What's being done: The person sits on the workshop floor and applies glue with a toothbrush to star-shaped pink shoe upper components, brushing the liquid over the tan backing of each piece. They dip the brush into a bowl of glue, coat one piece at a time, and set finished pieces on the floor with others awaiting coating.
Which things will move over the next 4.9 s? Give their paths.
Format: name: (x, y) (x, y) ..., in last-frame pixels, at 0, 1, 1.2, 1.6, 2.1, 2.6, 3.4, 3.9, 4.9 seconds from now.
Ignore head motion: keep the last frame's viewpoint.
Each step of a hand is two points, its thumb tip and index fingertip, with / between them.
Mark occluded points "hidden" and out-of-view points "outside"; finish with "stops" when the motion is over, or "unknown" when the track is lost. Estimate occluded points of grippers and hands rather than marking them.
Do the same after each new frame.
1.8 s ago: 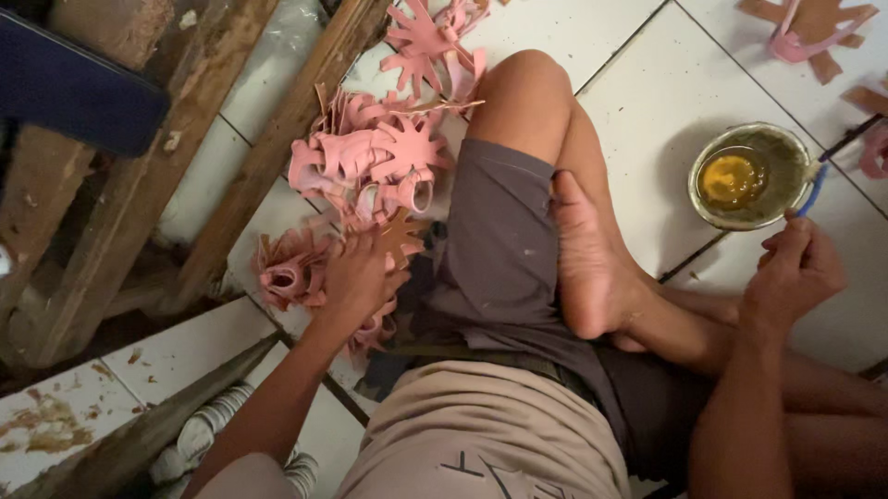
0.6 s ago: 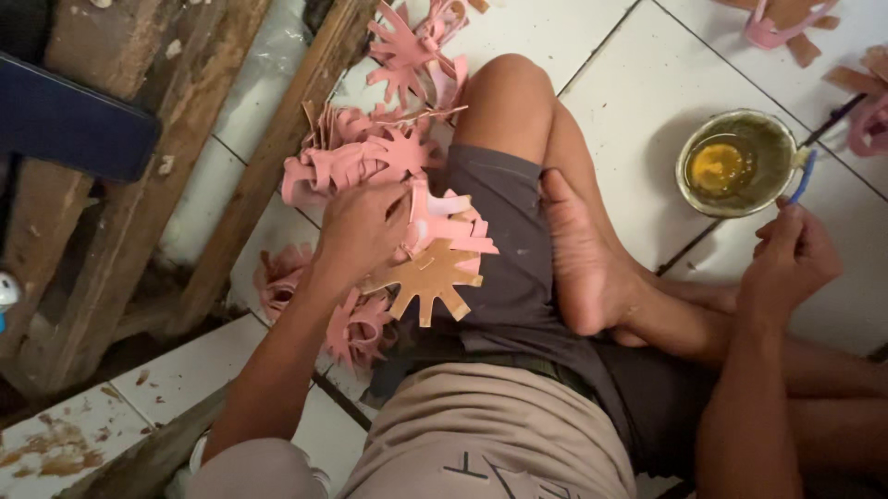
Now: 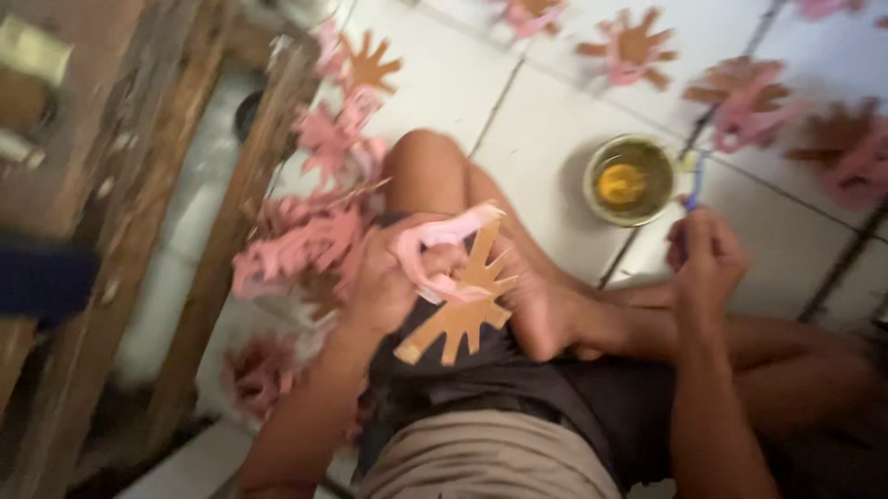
blue toothbrush: (695, 186) (726, 247) (706, 232) (847, 297) (717, 265) outside (655, 187) (814, 274) (696, 262)
pink star-shaped shoe upper with tan backing: (455, 284) (600, 301) (600, 313) (628, 275) (635, 307) (619, 271) (581, 257) (633, 287) (633, 317)
left hand: (450, 254)/(457, 242) (618, 247)/(653, 226) (629, 264)/(653, 242) (620, 281)/(658, 251) (627, 326)/(670, 272) (601, 276)/(642, 235) (573, 280)/(610, 224) (627, 292)/(682, 246) (620, 308)/(667, 287)
right hand: (701, 212)/(685, 201) (739, 279)/(749, 255) (725, 279)/(732, 255) (858, 323)/(849, 296) (738, 293)/(743, 267) outside/(867, 296) (667, 210)/(672, 205) (823, 307)/(827, 281) (728, 299)/(732, 273)

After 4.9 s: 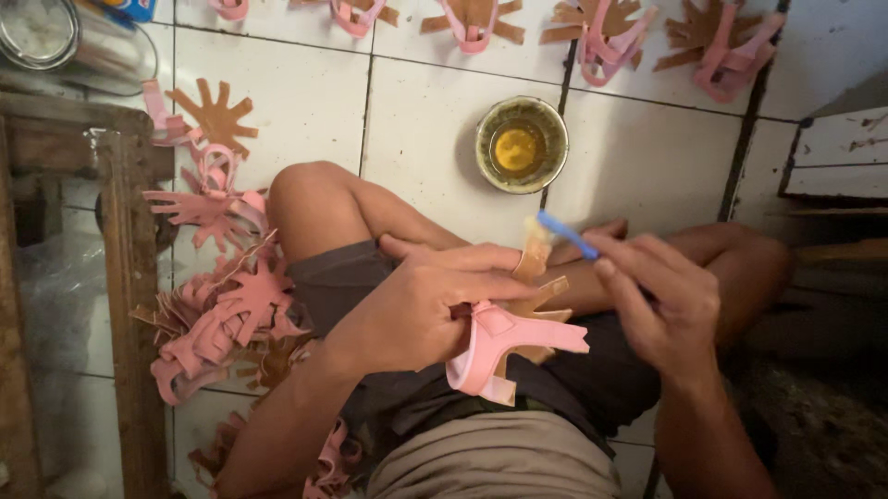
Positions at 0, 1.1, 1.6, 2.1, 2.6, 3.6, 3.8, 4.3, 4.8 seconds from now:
blue toothbrush: (570, 237) (560, 245) (564, 249) (586, 257) (572, 255) (626, 239) (580, 251) (604, 244) (677, 229)
pink star-shaped shoe upper with tan backing: (513, 330) (507, 327) (510, 327) (496, 317) (489, 318) (486, 301) (485, 304) (488, 298) (484, 288)
left hand: (501, 323)/(535, 289) (493, 314)/(532, 287) (496, 313)/(536, 286) (496, 352)/(528, 284) (487, 345)/(510, 280) (480, 317)/(516, 271) (482, 296)/(505, 265) (484, 287)/(508, 261) (480, 283)/(506, 266)
right hand: (610, 264)/(604, 239) (600, 273)/(596, 247) (605, 275)/(602, 253) (626, 276)/(622, 251) (600, 267)/(594, 241) (654, 265)/(649, 241) (609, 265)/(605, 241) (630, 257)/(628, 235) (699, 247)/(686, 228)

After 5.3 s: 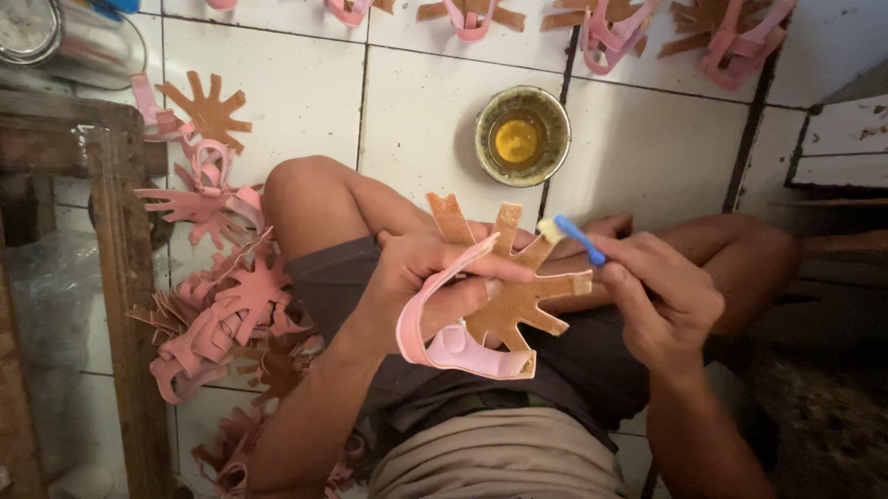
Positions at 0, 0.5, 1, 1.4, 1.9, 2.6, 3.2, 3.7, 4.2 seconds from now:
blue toothbrush: (580, 240) (588, 247) (618, 249) (639, 223) (653, 229) (596, 259) (597, 263) (651, 201) (608, 246)
pink star-shaped shoe upper with tan backing: (493, 295) (498, 295) (499, 290) (519, 284) (537, 307) (483, 291) (489, 292) (479, 284) (483, 273)
left hand: (478, 290)/(508, 278) (491, 288)/(522, 278) (493, 281)/(522, 273) (512, 292)/(524, 260) (479, 316)/(516, 289) (496, 304)/(514, 264) (500, 302)/(521, 256) (488, 292)/(505, 235) (498, 269)/(508, 210)
right hand: (613, 261)/(607, 236) (626, 260)/(620, 234) (641, 260)/(637, 235) (605, 245)/(604, 234) (593, 259)/(595, 259) (627, 276)/(619, 249) (634, 275)/(623, 249) (667, 237)/(661, 218) (625, 272)/(616, 249)

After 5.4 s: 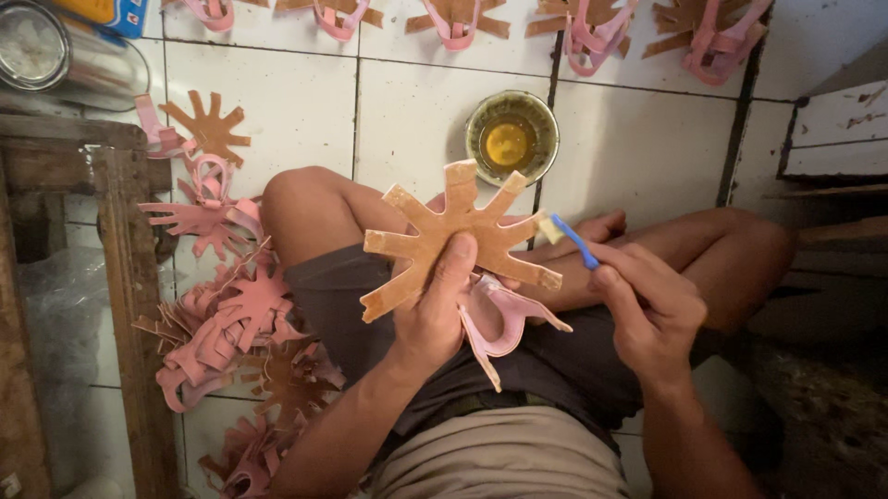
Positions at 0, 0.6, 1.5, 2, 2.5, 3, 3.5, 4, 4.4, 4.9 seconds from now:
blue toothbrush: (574, 241) (614, 234) (582, 239) (519, 143) (624, 214) (580, 234) (580, 216) (573, 223) (729, 222) (508, 290)
pink star-shaped shoe upper with tan backing: (463, 252) (448, 232) (447, 225) (397, 224) (426, 200) (435, 219) (435, 219) (443, 224) (455, 191) (494, 193)
left hand: (462, 244)/(464, 205) (457, 226)/(485, 233) (457, 219)/(485, 240) (413, 232)/(417, 215) (493, 211)/(465, 209) (498, 231)/(477, 235) (498, 218)/(479, 208) (498, 227)/(463, 173) (491, 199)/(501, 185) (505, 200)/(528, 193)
right hand: (608, 262)/(598, 244) (638, 253)/(633, 234) (605, 253)/(599, 233) (528, 150)/(534, 155) (649, 236)/(650, 226) (596, 251)/(591, 229) (597, 242)/(593, 219) (605, 247)/(604, 231) (687, 244)/(658, 229) (519, 292)/(522, 257)

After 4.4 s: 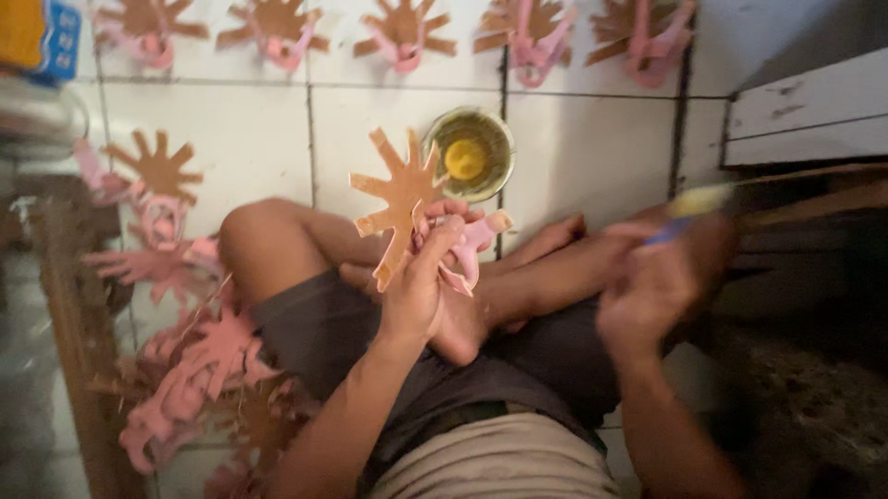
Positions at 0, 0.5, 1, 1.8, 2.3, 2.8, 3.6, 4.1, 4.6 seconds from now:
blue toothbrush: (677, 225) (479, 309) (469, 86) (331, 15) (487, 136) (514, 181) (515, 184) (519, 184) (521, 176)
pink star-shaped shoe upper with tan backing: (419, 211) (458, 209) (457, 52) (390, 19) (400, 33) stops
pink star-shaped shoe upper with tan backing: (226, 344) (226, 344) (226, 344) (226, 344) (226, 344) (226, 344) (209, 325) (301, 299) (303, 308)
left hand: (452, 223)/(461, 207) (466, 220)/(488, 211) (399, 205)/(419, 181) (421, 204)/(438, 188) (436, 207)/(446, 199) (430, 268)/(429, 278) (78, 369)/(86, 355) (213, 315)/(216, 302) (253, 352)/(241, 332)
right hand: (642, 249)/(614, 235) (490, 309)/(489, 275) (456, 108)/(469, 112) (317, 29)/(346, 33) (468, 145)/(473, 158) (497, 197)/(496, 201) (494, 202)/(494, 210) (497, 198)/(495, 201) (501, 194)/(501, 196)

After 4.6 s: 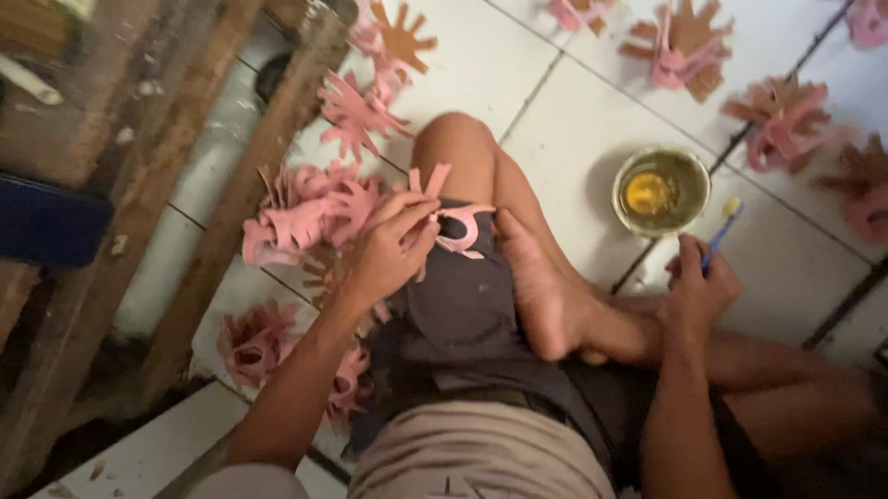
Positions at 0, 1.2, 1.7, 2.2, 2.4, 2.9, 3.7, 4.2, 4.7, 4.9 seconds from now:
blue toothbrush: (719, 236) (666, 294) (751, 282) (744, 267) (736, 259) (736, 254) (671, 262) (702, 293) (746, 318) (829, 309)
pink star-shaped shoe upper with tan backing: (441, 222) (564, 312) (565, 240) (371, 128) (368, 147) stops
pink star-shaped shoe upper with tan backing: (330, 280) (330, 280) (330, 280) (330, 280) (330, 280) (348, 295) (604, 319) (623, 301) (645, 307) (650, 287)
left hand: (435, 223)/(438, 202) (597, 280)/(615, 272) (603, 264)/(630, 250) (349, 142)/(355, 109) (349, 211)/(347, 209) (345, 295)/(337, 285) (610, 330)/(621, 305) (648, 323)/(637, 299) (680, 341)/(665, 321) (667, 309)/(676, 289)
right hand: (688, 239)/(683, 241) (624, 314)/(631, 293) (701, 293)/(696, 274) (721, 259)/(702, 264) (714, 253)/(693, 264) (696, 258)/(683, 263) (637, 275)/(630, 258) (672, 301)/(678, 289) (691, 308)/(690, 302) (774, 298)/(748, 283)

